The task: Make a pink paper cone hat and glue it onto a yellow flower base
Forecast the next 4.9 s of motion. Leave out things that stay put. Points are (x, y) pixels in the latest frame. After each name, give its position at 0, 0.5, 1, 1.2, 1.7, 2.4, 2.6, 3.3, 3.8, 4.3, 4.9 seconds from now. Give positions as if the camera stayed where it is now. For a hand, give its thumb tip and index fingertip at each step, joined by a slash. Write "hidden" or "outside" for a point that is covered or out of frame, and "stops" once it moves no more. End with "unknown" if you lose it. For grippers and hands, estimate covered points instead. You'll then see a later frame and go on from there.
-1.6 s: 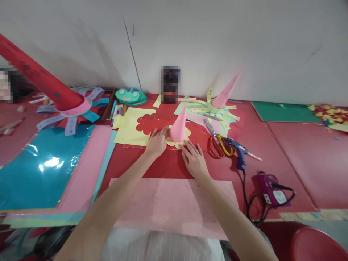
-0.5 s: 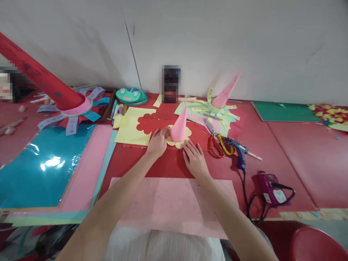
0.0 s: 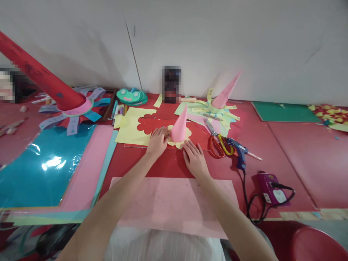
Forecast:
left hand: (166, 135)/(170, 130) (167, 138)/(170, 137) (167, 137)/(169, 138) (167, 136)/(169, 138) (168, 136)/(170, 136) (166, 137)/(167, 137) (166, 136)/(168, 132) (169, 139)/(170, 132) (167, 138)/(169, 137) stops
right hand: (185, 152)/(182, 145) (186, 152)/(181, 144) (181, 153)/(175, 144) (176, 153)/(170, 146) (176, 152)/(171, 148) (180, 152)/(173, 147) (188, 147)/(182, 138) (185, 141)/(184, 132) stops

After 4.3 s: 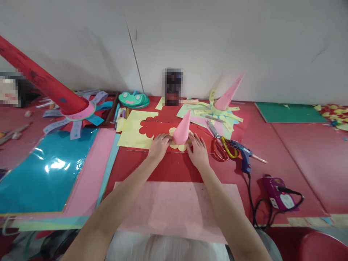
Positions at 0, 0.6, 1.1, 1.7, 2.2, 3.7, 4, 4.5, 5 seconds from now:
left hand: (169, 140)/(172, 140) (170, 140)/(171, 140) (169, 139)/(171, 140) (169, 140)/(173, 132) (170, 140)/(168, 138) (169, 140)/(171, 142) stops
right hand: (188, 144)/(187, 136) (188, 144)/(187, 136) (188, 144)/(187, 136) (188, 144)/(187, 135) (190, 147)/(188, 141) stops

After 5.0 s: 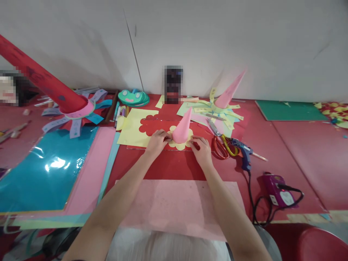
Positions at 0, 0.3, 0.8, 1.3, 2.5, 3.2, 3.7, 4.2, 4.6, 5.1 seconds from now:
left hand: (169, 138)/(170, 139) (169, 138)/(171, 139) (169, 138)/(170, 139) (169, 138)/(170, 138) (170, 138)/(170, 130) (170, 139)/(175, 127) (173, 137)/(175, 135) (171, 139)/(174, 138) stops
right hand: (192, 142)/(189, 142) (192, 142)/(189, 142) (191, 142)/(189, 142) (191, 142)/(189, 142) (191, 142)/(189, 142) (195, 140)/(193, 137) (191, 142)/(190, 137) (190, 142)/(191, 134) stops

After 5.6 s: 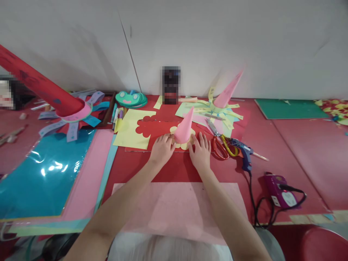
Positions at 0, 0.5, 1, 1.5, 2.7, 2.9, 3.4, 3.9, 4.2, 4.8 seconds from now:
left hand: (173, 142)/(174, 136) (174, 143)/(175, 137) (174, 143)/(175, 138) (175, 145)/(175, 138) (171, 147)/(175, 140) (171, 147)/(175, 140) (170, 146)/(175, 140) (171, 146)/(175, 140) (172, 147)/(175, 140) (175, 149)/(176, 141)
right hand: (190, 143)/(192, 135) (185, 144)/(193, 134) (183, 144)/(194, 133) (183, 145)/(194, 133) (179, 150)/(177, 142) (179, 150)/(178, 141) (179, 150)/(177, 141) (178, 150)/(178, 141) (179, 150)/(178, 141) (185, 147)/(182, 142)

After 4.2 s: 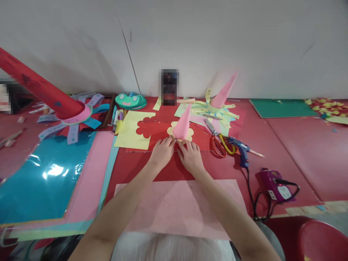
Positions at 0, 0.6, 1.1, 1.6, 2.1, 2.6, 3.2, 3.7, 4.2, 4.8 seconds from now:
blue hot glue gun: (241, 147) (241, 147) (241, 147) (241, 147) (241, 147) (240, 146) (241, 146) (244, 144) (218, 139) (213, 141)
left hand: (172, 147)/(175, 140) (175, 148)/(176, 141) (176, 148)/(176, 140) (177, 148)/(177, 139) (185, 134)/(173, 117) (185, 131)/(174, 111) (182, 145)/(173, 120) (175, 143)/(171, 126) (183, 148)/(182, 146) (180, 145)/(181, 145)
right hand: (179, 149)/(178, 141) (185, 147)/(182, 142) (187, 146)/(184, 138) (183, 146)/(184, 138) (226, 146)/(222, 140) (242, 147)/(242, 151) (242, 148)/(242, 151) (246, 147)/(246, 151) (220, 144)/(223, 143) (207, 149)/(218, 144)

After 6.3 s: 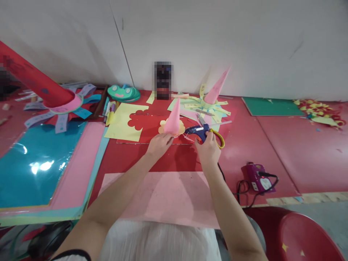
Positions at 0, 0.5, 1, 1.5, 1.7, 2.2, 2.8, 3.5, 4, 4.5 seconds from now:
blue hot glue gun: (200, 131) (201, 137) (191, 136) (192, 135) (194, 137) (225, 139) stops
left hand: (171, 138)/(172, 139) (170, 137)/(172, 138) (170, 137)/(172, 137) (170, 137)/(171, 137) (171, 137)/(172, 138) (171, 137)/(172, 138) (168, 136)/(163, 124) (164, 134)/(164, 125) (167, 135)/(164, 125) (169, 137)/(164, 125)
right hand: (198, 138)/(203, 134) (198, 145)/(206, 141) (193, 145)/(196, 141) (194, 145)/(197, 140) (193, 144)/(200, 140) (223, 142)/(226, 144) (222, 138)/(218, 140) (176, 147)/(174, 139) stops

